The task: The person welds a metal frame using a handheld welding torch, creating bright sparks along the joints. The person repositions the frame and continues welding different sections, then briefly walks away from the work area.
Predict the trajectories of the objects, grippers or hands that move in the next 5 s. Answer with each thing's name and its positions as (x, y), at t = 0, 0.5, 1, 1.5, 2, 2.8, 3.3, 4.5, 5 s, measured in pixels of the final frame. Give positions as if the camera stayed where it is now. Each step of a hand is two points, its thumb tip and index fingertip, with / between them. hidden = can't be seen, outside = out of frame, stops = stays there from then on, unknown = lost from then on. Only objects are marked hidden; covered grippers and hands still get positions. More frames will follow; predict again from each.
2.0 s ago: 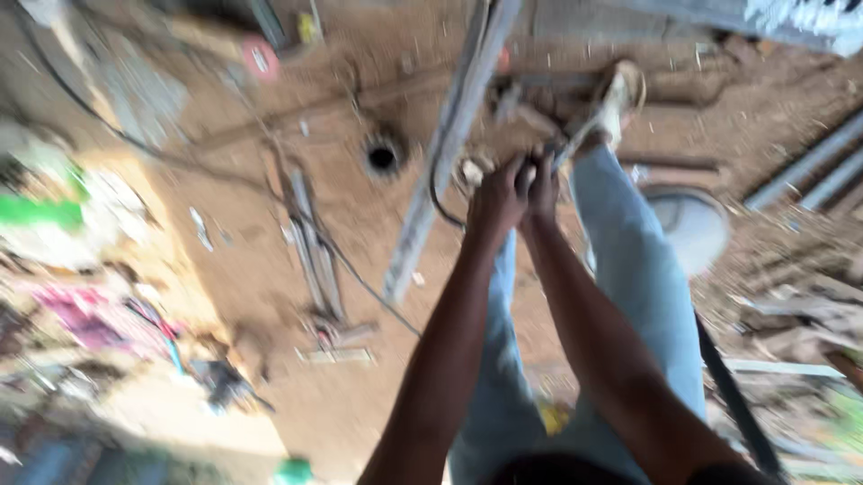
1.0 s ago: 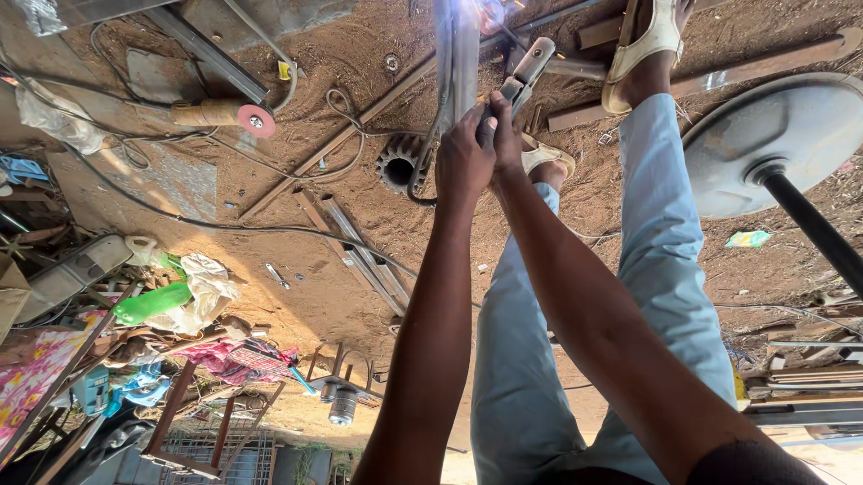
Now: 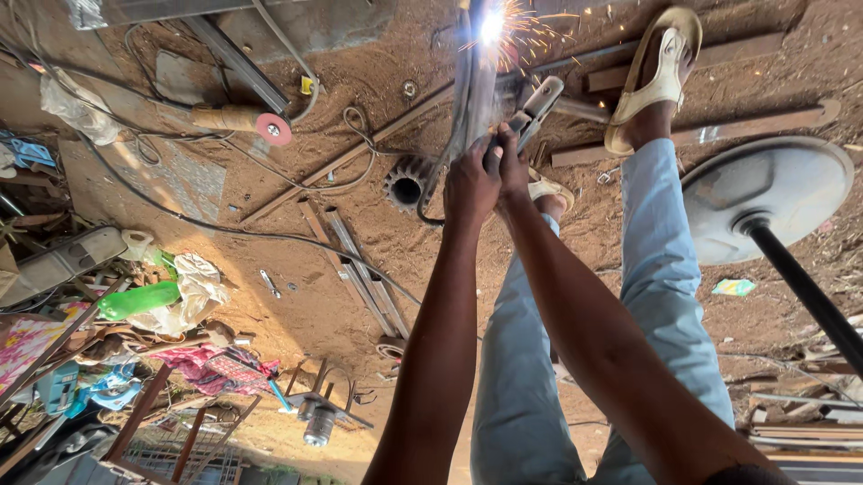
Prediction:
welding electrode holder: (523, 124) (520, 121) (518, 118) (542, 12) (548, 4) (545, 0) (542, 0) (535, 2) (533, 0)
left hand: (497, 148)/(488, 135) (496, 147)/(486, 136) (489, 146)/(485, 134) (517, 35)/(505, 4) (528, 27)/(512, 12) (520, 36)/(504, 22) (521, 31)/(504, 18) (516, 26)/(499, 13) (512, 27)/(496, 14)
right hand: (509, 128)/(494, 137) (506, 126)/(494, 135) (498, 125)/(494, 131) (532, 10)/(516, 39) (533, 10)/(511, 31) (525, 14)/(505, 28) (524, 16)/(505, 35) (520, 15)/(504, 29) (515, 12)/(501, 31)

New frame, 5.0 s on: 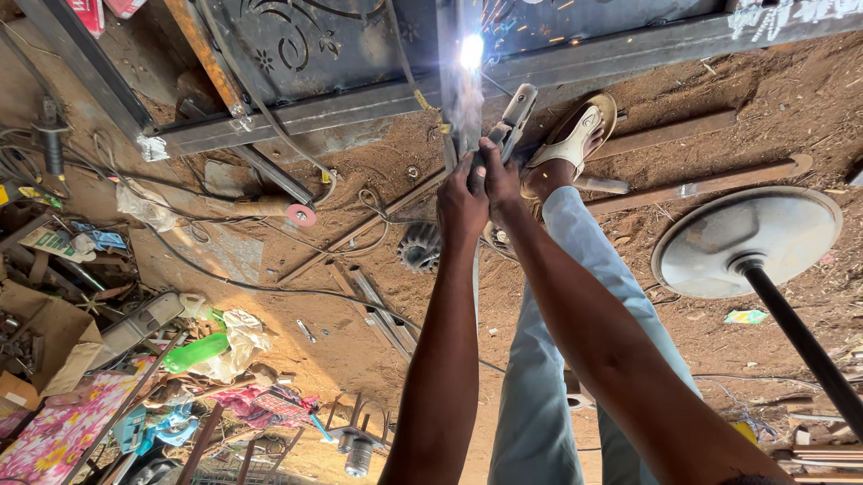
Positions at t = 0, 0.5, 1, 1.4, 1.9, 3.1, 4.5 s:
welding electrode holder: (500, 136) (525, 87) outside outside outside outside outside
left hand: (482, 167)/(470, 153) (501, 125)/(486, 100) (505, 26)/outside outside (521, 7)/outside (520, 3)/outside outside
right hand: (488, 142)/(480, 150) (509, 94)/(496, 115) outside/(480, 31) outside/(487, 18) outside/(489, 5) outside outside

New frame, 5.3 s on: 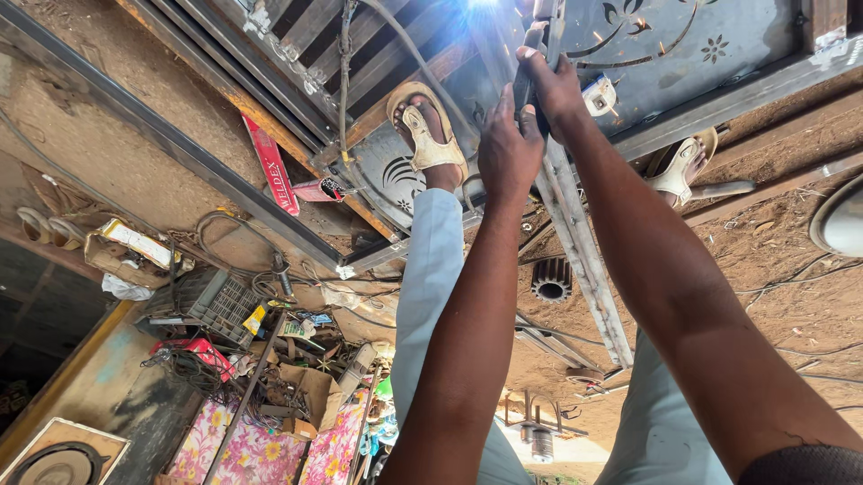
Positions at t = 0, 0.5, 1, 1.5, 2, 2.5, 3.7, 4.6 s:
welding electrode holder: (542, 43) (539, 45) (536, 46) (534, 46) (534, 46) (534, 47) outside outside
left hand: (530, 108)/(507, 84) (527, 108)/(505, 88) (525, 110)/(505, 89) (524, 109)/(503, 87) (522, 111)/(501, 89) (521, 111)/(502, 90) (462, 7)/outside outside
right hand: (525, 52)/(524, 57) (523, 53)/(524, 61) (522, 55)/(527, 61) (520, 57)/(526, 63) (519, 58)/(522, 64) (519, 59)/(519, 66) outside outside

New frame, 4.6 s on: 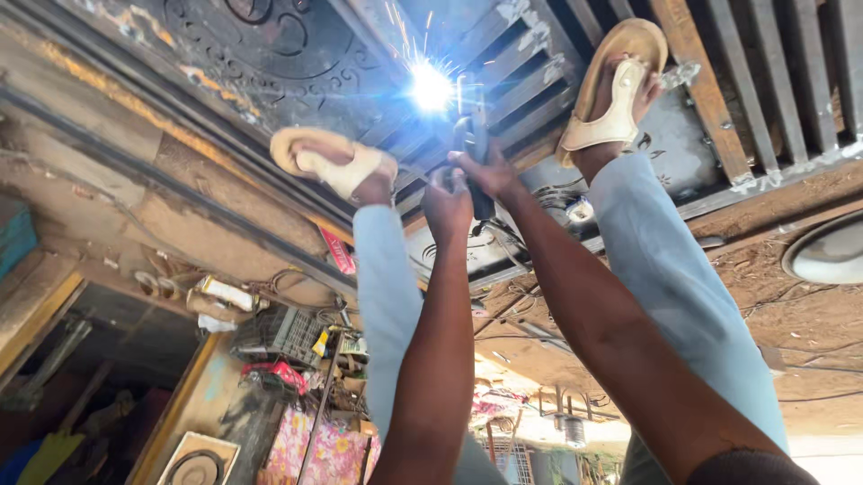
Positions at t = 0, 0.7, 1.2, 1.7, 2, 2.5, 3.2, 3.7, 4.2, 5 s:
welding electrode holder: (471, 143) (470, 152) (465, 153) (465, 156) (464, 155) (464, 156) (463, 158) (460, 153) (446, 103) (345, 6)
left hand: (460, 173)/(454, 176) (456, 182)/(445, 176) (449, 185)/(443, 182) (448, 187)/(441, 182) (449, 187)/(439, 181) (449, 190)/(440, 183) (448, 190)/(435, 180) (444, 191)/(435, 173) (423, 148)/(417, 135) (317, 33)/(310, 18)
right hand: (455, 163)/(462, 152) (448, 165)/(472, 143) (443, 168)/(477, 150) (442, 169)/(470, 149) (440, 167)/(466, 144) (440, 168)/(471, 150) (439, 172)/(470, 144) (435, 170)/(470, 156) (419, 125)/(461, 106) (305, 7)/outside

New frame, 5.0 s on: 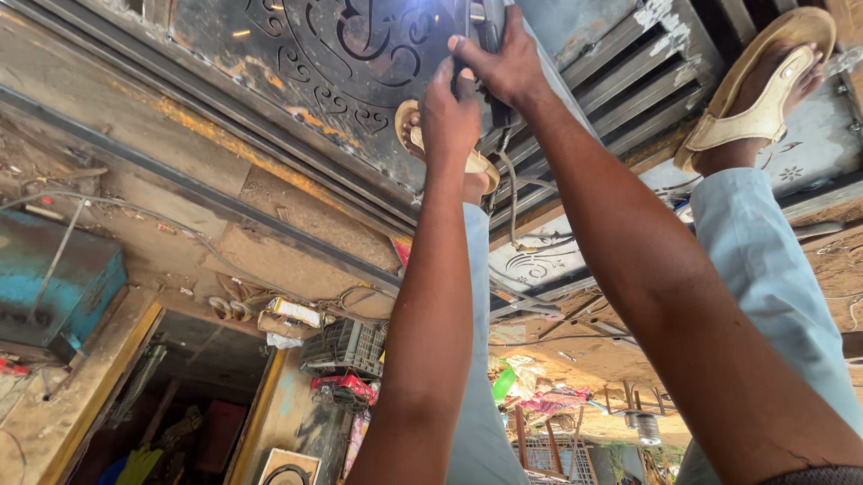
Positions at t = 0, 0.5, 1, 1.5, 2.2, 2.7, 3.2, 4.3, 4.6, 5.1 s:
welding electrode holder: (494, 35) (496, 33) (492, 30) (490, 34) (488, 39) (486, 44) (486, 46) (486, 45) (487, 47) (505, 51)
left hand: (468, 66)/(454, 51) (470, 72)/(462, 57) (466, 77)/(457, 63) (463, 82)/(456, 73) (459, 89)/(456, 83) (457, 91)/(456, 84) (457, 92)/(457, 82) (452, 95)/(452, 85) (454, 95)/(454, 87) (500, 118)/(492, 103)
right hand: (456, 42)/(495, 5) (458, 46)/(500, 13) (454, 51)/(506, 10) (460, 62)/(505, 31) (449, 64)/(496, 33) (447, 66)/(494, 36) (451, 66)/(497, 37) (447, 69)/(495, 37) (446, 71)/(497, 39) (480, 76)/(511, 51)

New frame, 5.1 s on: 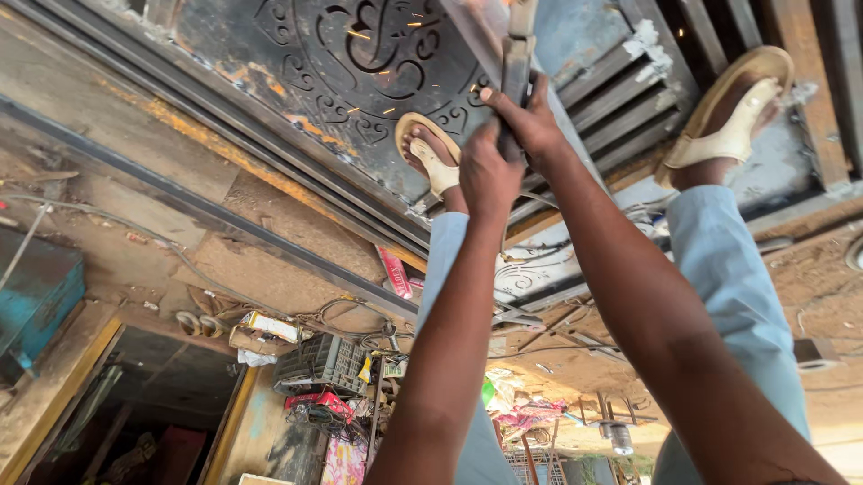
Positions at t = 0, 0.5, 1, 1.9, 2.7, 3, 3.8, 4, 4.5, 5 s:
welding electrode holder: (515, 74) (663, 32) (683, 55) (622, 196) (590, 192) (600, 266) hidden hidden outside outside
left hand: (510, 135)/(503, 121) (515, 171)/(510, 154) (490, 212)/(485, 195) (495, 313)/(501, 315) (530, 311)/(536, 313) (576, 391)/(573, 384) outside outside outside outside
right hand: (490, 96)/(516, 75) (638, 64)/(685, 48) (659, 90)/(682, 65) (615, 245)/(627, 198) (597, 244)/(601, 210) (607, 310)/(602, 272) unknown

